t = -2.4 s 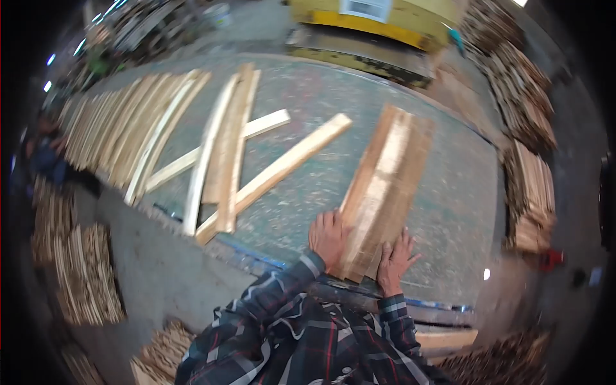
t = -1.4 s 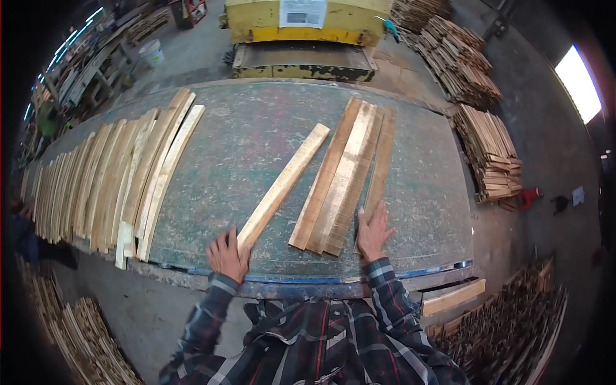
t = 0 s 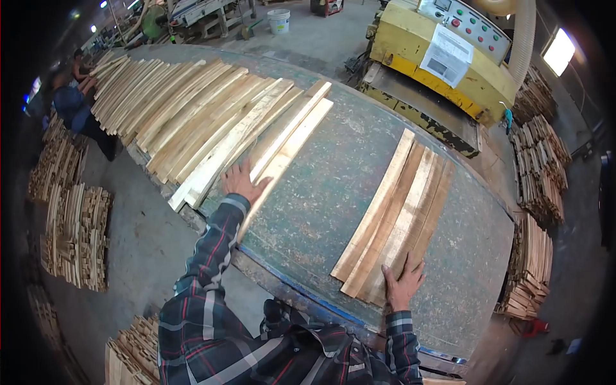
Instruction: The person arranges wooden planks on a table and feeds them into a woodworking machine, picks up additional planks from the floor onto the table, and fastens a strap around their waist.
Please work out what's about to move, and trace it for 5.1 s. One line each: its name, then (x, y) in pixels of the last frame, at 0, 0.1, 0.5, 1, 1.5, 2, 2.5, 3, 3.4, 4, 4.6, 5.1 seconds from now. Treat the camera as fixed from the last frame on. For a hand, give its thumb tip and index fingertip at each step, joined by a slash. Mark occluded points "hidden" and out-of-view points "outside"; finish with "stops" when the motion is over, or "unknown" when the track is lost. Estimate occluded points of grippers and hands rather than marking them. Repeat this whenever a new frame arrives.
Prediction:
batch of brown wooden planks: (399, 218) (402, 218) (400, 223) (402, 225) (403, 227) (385, 213) (388, 199) (410, 102) (405, 95) (398, 76) stops
light wooden plank: (377, 204) (377, 204) (377, 204) (377, 204) (377, 204) (378, 204) (382, 195) (405, 97) (402, 90) hidden hidden hidden
pale wooden plank: (287, 157) (287, 164) (363, 195) (371, 203) (371, 203) (369, 206) (378, 186) (401, 88) (396, 83) hidden hidden hidden
tan wooden plank: (286, 132) (289, 134) (366, 159) (365, 171) (365, 171) (371, 186) (381, 161) (394, 82) (387, 77) hidden hidden hidden
pale wooden plank: hidden hidden hidden hidden (328, 124) (355, 170) (355, 160) (385, 78) (378, 74) hidden hidden hidden
pale wooden plank: hidden hidden hidden hidden hidden hidden hidden hidden hidden (267, 129) (267, 129) (301, 173)
left hand: (269, 180)/(245, 157) (272, 184)/(253, 161) (344, 209)/(333, 189) (317, 195)/(309, 179) (294, 177)/(284, 158) (324, 222)/(320, 201) (335, 277)/(341, 237) (392, 115)/(391, 104) (391, 104)/(390, 96) (224, 169)/(211, 141) (228, 170)/(217, 156) (261, 190)/(255, 167)
right hand: (383, 269)/(412, 253) (384, 269)/(412, 253) (385, 268)/(413, 255) (390, 271)/(418, 259) (390, 271)/(417, 259) (384, 268)/(415, 254) (365, 287)/(406, 261) (423, 131)/(435, 125) (429, 117)/(434, 114) (378, 267)/(398, 259) (340, 272)/(364, 266) (280, 214)/(305, 201)

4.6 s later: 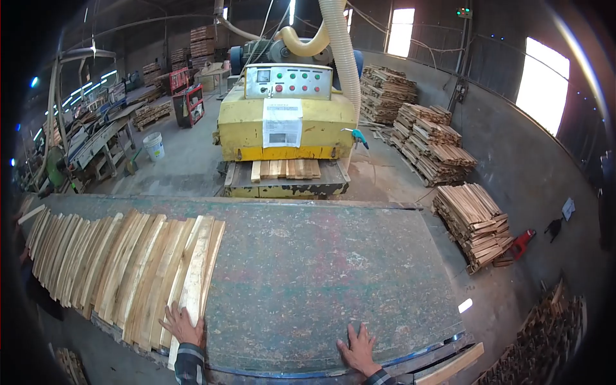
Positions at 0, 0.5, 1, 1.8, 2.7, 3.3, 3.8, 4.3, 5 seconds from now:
pale wooden plank: (210, 269) (258, 294) (264, 284) (292, 290) (325, 278) (268, 277) (256, 278) (258, 258) (260, 173)
brown wooden plank: hidden (202, 295) (202, 295) (202, 295) (202, 295) (249, 288) (260, 283) (262, 271) (265, 178)
pale knotted wooden plank: hidden (183, 302) (186, 299) (248, 285) (259, 284) (259, 284) (261, 281) (259, 279) (263, 182)
batch of light wooden planks: hidden (168, 285) (168, 285) (168, 285) (162, 283) (176, 285) (204, 278) (205, 261) (225, 179)
left hand: (201, 319)/(184, 311) (241, 322)/(225, 307) (191, 370)/(175, 351) (229, 348)/(226, 331) (141, 300)/(127, 297) (144, 298)/(133, 296) (186, 298)/(169, 284) (203, 348)/(191, 314) (220, 202)/(219, 193)
right hand: (338, 341)/(350, 326) (267, 331)/(277, 312) (259, 334)/(269, 310) (282, 336)/(297, 319) (334, 326)/(346, 317) (269, 324)/(290, 315) (252, 325)/(282, 309) (234, 349)/(259, 315) (251, 198)/(261, 188)

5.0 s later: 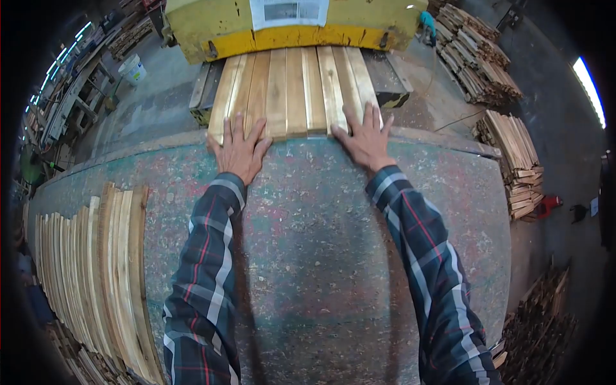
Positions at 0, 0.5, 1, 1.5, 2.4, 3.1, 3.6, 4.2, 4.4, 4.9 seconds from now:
pale wooden plank: (362, 82) (344, 76) hidden hidden hidden hidden hidden hidden hidden hidden
batch of light wooden planks: (274, 91) (244, 79) (244, 79) (244, 79) (244, 79) hidden hidden hidden hidden hidden
batch of mixed wooden planks: (123, 274) (123, 274) (135, 276) (136, 274) (262, 345) (260, 332) (230, 150) (224, 88) (226, 82) (222, 76)
left hand: (265, 140)/(260, 119) (219, 202)/(216, 172) (112, 325)/(103, 324) (110, 312)/(99, 312) (229, 383)/(202, 369) outside/(220, 371) (227, 249)/(194, 200) (216, 130)/(208, 106) (219, 123)/(198, 92) (215, 324)/(202, 299)
right hand: (333, 129)/(348, 106) (348, 192)/(358, 166) (385, 361)/(408, 345) (392, 352)/(414, 336) outside outside (275, 264)/(313, 202) (257, 124)/(271, 96) (255, 113)/(268, 88) (288, 380)/(291, 372)

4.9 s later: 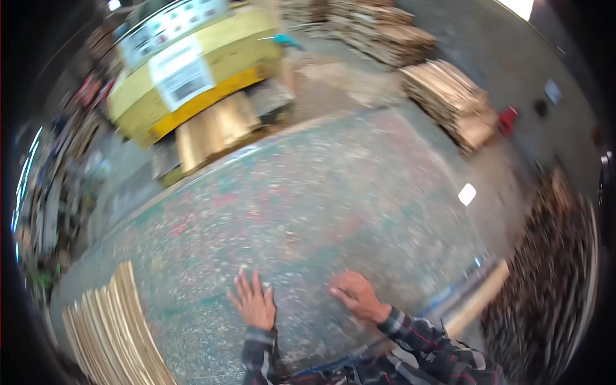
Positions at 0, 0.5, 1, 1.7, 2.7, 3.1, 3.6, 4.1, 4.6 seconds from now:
light wooden plank: hidden hidden (442, 213) (442, 213) (438, 215) (440, 243) (456, 233) (461, 234) (463, 236)
knotted tan wooden plank: hidden hidden (405, 268) (405, 268) (405, 268) (405, 268) (412, 245) (428, 233) (434, 244)
left hand: (269, 288)/(254, 271) (294, 316)/(280, 299) outside (483, 273)/(480, 272) (425, 234)/(420, 229) (424, 281)/(420, 273) (442, 256)/(437, 254) (456, 244)/(446, 241) (455, 247)/(453, 248)
right hand: (333, 290)/(334, 287) outside (480, 380)/(479, 381) (519, 272)/(520, 268) (457, 219)/(460, 217) (452, 215)/(454, 211) (472, 231)/(470, 231) (461, 245)/(457, 246) (467, 250)/(460, 251)

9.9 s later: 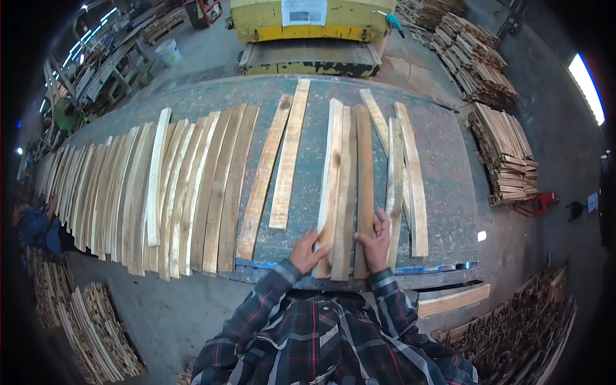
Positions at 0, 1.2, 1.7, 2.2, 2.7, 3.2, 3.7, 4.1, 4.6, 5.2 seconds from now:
knotted tan wooden plank: (263, 175) (271, 164) (284, 174) stops
bundle of wooden planks: (346, 191) (340, 186) (323, 182) stops
whitish wooden plank: (155, 175) (155, 175) (155, 175) (155, 175) (155, 175) (155, 175) (149, 176) (156, 172) (116, 187) (116, 187)
greyish wooden plank: (395, 188) (395, 188) (400, 160) (356, 136) (347, 142) (137, 147) (87, 181) hidden hidden hidden
light wooden plank: (379, 130) (379, 130) (379, 130) (379, 130) (386, 140) (155, 139) hidden hidden hidden hidden
light wooden plank: (415, 176) (415, 176) (415, 176) (415, 176) (416, 165) (309, 135) hidden hidden hidden hidden
left hand: (325, 247)/(318, 225) (261, 222)/(249, 209) (242, 224)/(234, 211) (237, 231)/(230, 216) (389, 219)/(374, 185) (209, 236)/(179, 195) (96, 211)/(91, 201) (150, 209)/(139, 189) (142, 290)/(143, 287) (180, 330)/(178, 323)
right hand: (358, 235)/(377, 208) (366, 220)/(372, 210) (397, 214)/(416, 196) (351, 182)/(363, 165) (402, 218)/(417, 202) (282, 222)/(292, 199) (120, 215)/(137, 194) (262, 336)/(259, 342) (233, 382)/(230, 378) (284, 375)/outside

